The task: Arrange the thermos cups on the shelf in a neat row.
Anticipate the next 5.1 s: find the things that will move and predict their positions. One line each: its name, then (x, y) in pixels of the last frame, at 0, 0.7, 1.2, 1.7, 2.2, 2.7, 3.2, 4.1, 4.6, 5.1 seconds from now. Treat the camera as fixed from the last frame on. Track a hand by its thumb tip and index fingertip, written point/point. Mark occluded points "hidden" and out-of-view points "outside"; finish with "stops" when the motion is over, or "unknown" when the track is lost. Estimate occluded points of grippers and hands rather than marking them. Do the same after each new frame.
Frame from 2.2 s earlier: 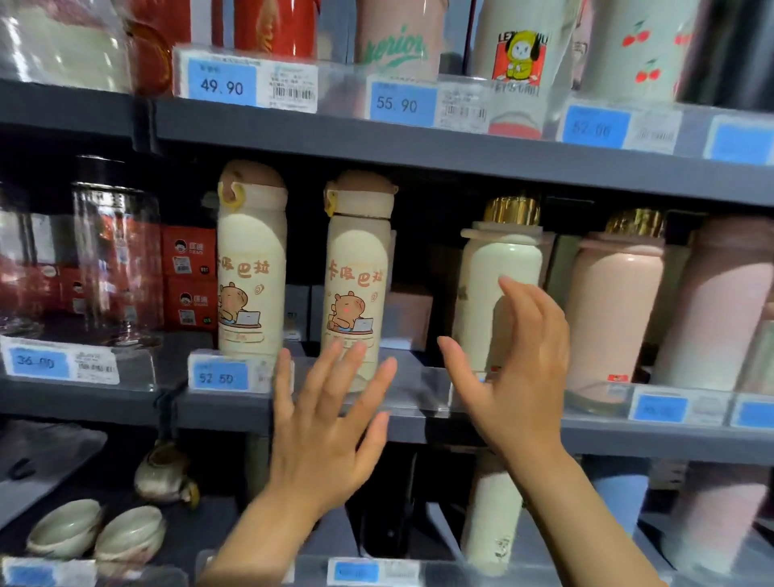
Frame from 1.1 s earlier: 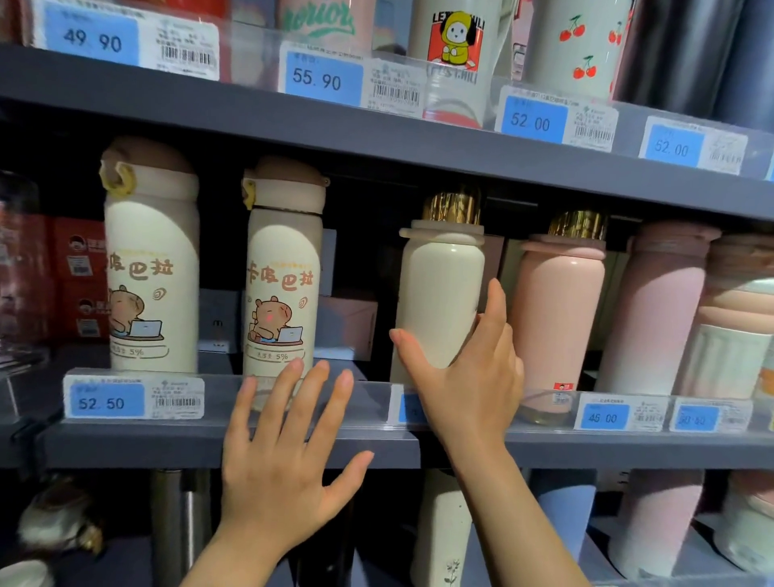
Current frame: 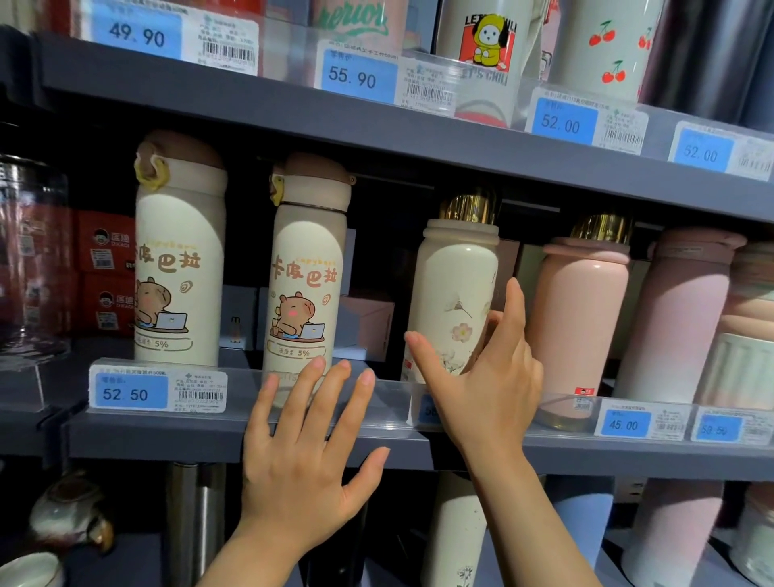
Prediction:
pink blossom thermos with gold cap: (579, 321) (579, 321) (579, 321) (579, 321) (579, 321) (579, 321) (582, 311) (575, 308) (571, 309) (567, 309)
left hand: (378, 427)/(359, 363) (376, 428)/(359, 364) (376, 428)/(359, 364) (376, 428)/(359, 364) (374, 427)/(360, 363) (449, 365)/(412, 309) (456, 382)/(432, 318) (435, 391)/(418, 326) (431, 391)/(406, 328) (432, 390)/(405, 333)
right hand: (415, 332)/(513, 278) (417, 339)/(510, 278) (422, 340)/(509, 279) (418, 340)/(506, 286) (427, 350)/(506, 291) (561, 350)/(648, 285) (533, 343)/(632, 277) (527, 347)/(632, 279) (527, 349)/(624, 278) (528, 348)/(619, 278)

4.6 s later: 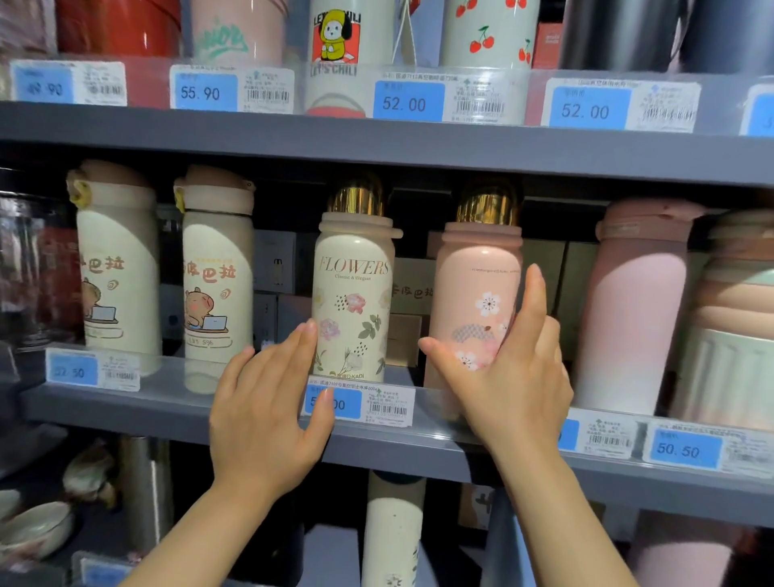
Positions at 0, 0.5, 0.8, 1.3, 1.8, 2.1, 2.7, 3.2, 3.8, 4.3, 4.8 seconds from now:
pink gradient Leisure thermos: (633, 312) (633, 312) (633, 312) (633, 312) (633, 312) (633, 312) (633, 312) (615, 309) (601, 305) (601, 304) (595, 302)
left hand: (323, 383)/(305, 321) (322, 381)/(307, 326) (320, 382)/(309, 325) (321, 381)/(310, 328) (320, 383)/(314, 326) (320, 382)/(307, 323) (476, 431)/(491, 377) (490, 447)/(489, 376) stops
right hand: (422, 343)/(535, 264) (429, 342)/(530, 263) (421, 348)/(535, 270) (437, 345)/(524, 270) (431, 344)/(520, 280) (423, 345)/(514, 274) (674, 375)/(758, 317) (568, 341)/(675, 291) (551, 334)/(645, 302) (539, 337)/(653, 303) (538, 343)/(656, 298)

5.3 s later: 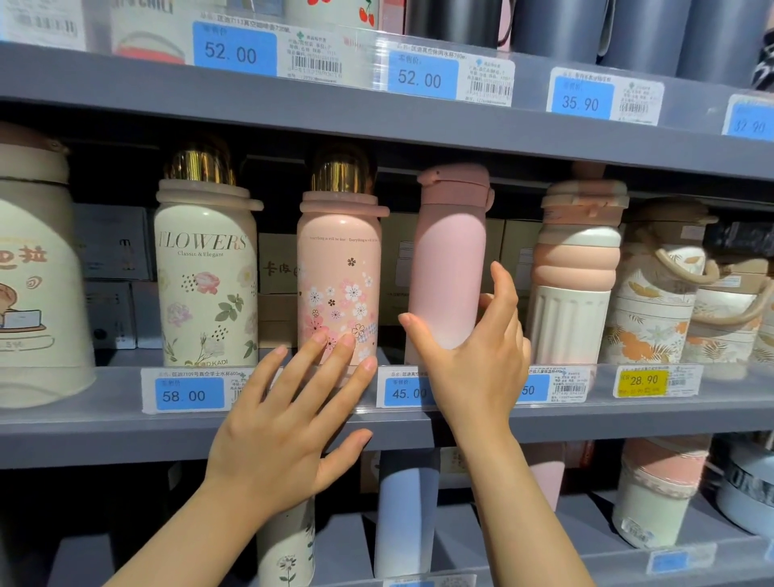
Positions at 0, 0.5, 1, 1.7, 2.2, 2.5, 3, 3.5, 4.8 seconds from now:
peach and white ribbed rabbit thermos: (574, 275) (574, 275) (574, 275) (574, 275) (574, 275) (574, 275) (574, 275) (573, 278) (558, 275)
left hand: (363, 412)/(359, 347) (364, 412)/(360, 347) (362, 413)/(360, 347) (362, 412)/(358, 347) (362, 412)/(360, 347) (364, 413)/(362, 347) (420, 401)/(418, 349) (512, 412)/(502, 352) (509, 411)/(492, 354)
right hand: (402, 312)/(494, 263) (409, 314)/(488, 267) (411, 314)/(500, 262) (400, 317)/(497, 261) (413, 321)/(482, 272) (412, 322)/(476, 274) (437, 314)/(490, 283) (562, 316)/(633, 258) (554, 308)/(606, 265)

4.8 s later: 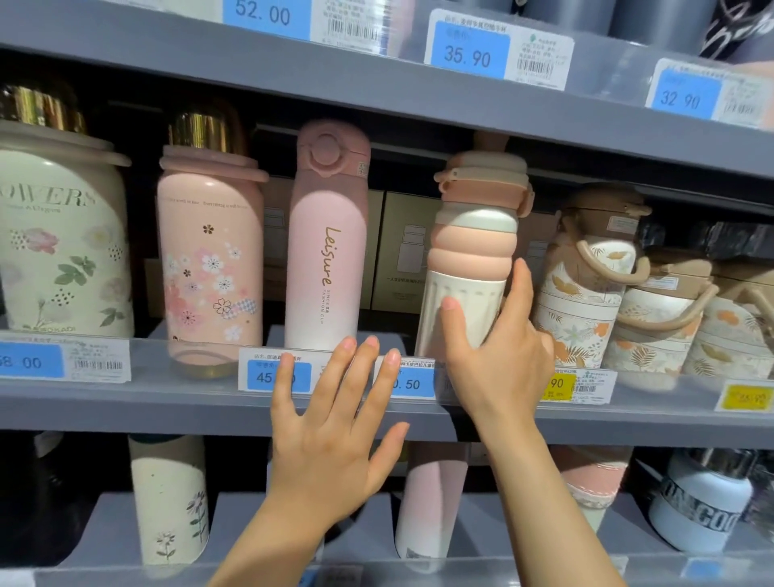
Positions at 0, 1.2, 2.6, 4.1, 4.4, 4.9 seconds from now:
left hand: (394, 405)/(381, 344) (396, 405)/(383, 344) (398, 402)/(384, 346) (452, 384)/(434, 341) stops
right hand: (449, 298)/(521, 255) (424, 307)/(514, 254) (423, 307)/(495, 265) (539, 315)/(646, 262) (545, 321)/(656, 258) (589, 284)/(615, 200)

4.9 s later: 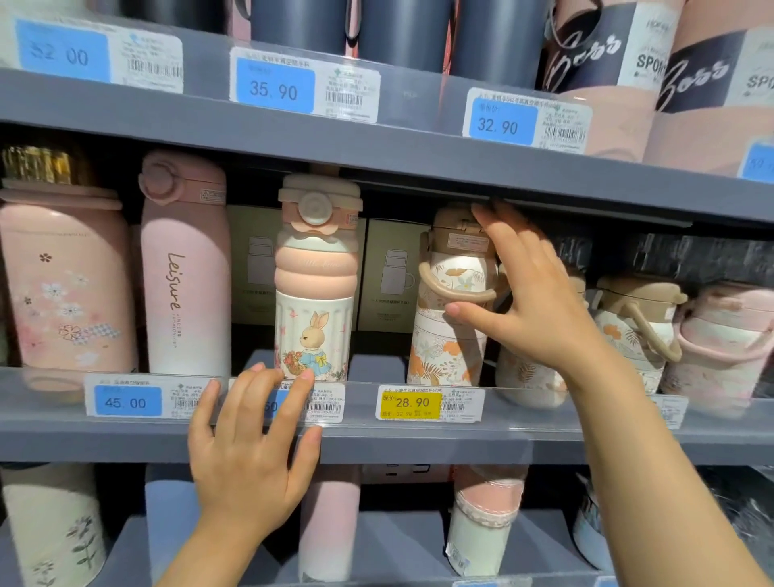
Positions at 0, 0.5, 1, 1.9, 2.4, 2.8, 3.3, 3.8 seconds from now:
tall leaf-print thermos with brown lid: (453, 299) (455, 299) (469, 300) (485, 319) (476, 296) (458, 302) (469, 305) (451, 295)
left hand: (309, 407)/(298, 363) (309, 411)/(297, 363) (504, 347)/(412, 265) (511, 361)/(441, 282) (499, 347)/(442, 255) (479, 331)/(418, 248) (472, 325)/(439, 260) (305, 380)/(289, 344)
right hand: (445, 303)/(475, 219) (475, 247)/(475, 226) (512, 269)/(507, 240) (546, 280)/(515, 261) (477, 330)/(497, 262) (451, 306)/(494, 250) (451, 307)/(510, 255) (416, 309)/(481, 264)

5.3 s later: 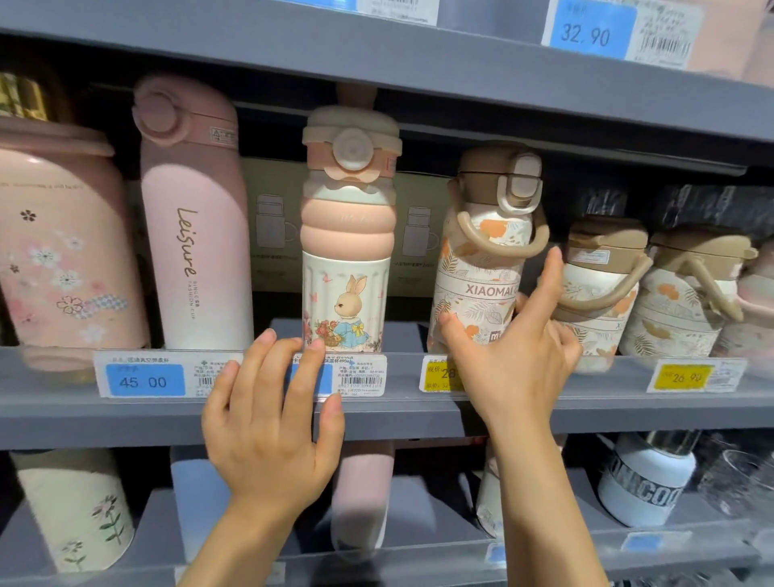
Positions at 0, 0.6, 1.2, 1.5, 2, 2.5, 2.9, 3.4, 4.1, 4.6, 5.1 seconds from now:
short leaf-print thermos with brown lid: (595, 294) (595, 294) (570, 293) (565, 283) (567, 295) (565, 299) (560, 298) stops
left hand: (323, 379)/(307, 339) (320, 379)/(306, 337) (609, 348)/(606, 299) (610, 328)/(604, 279) (576, 370)/(583, 319) (573, 375)/(563, 333) (574, 377)/(567, 342) (475, 377)/(461, 335) (470, 388)/(461, 348) (466, 388)/(467, 353) (467, 388)/(470, 350)
right hand: (447, 310)/(556, 245) (431, 308)/(545, 246) (590, 297)/(624, 213) (592, 287)/(612, 221) (651, 216)/(658, 182) (678, 246)/(661, 226) (660, 253)/(663, 255) (609, 263)/(628, 283) (552, 314)/(636, 243) (559, 293)/(657, 218) (533, 301)/(658, 238)

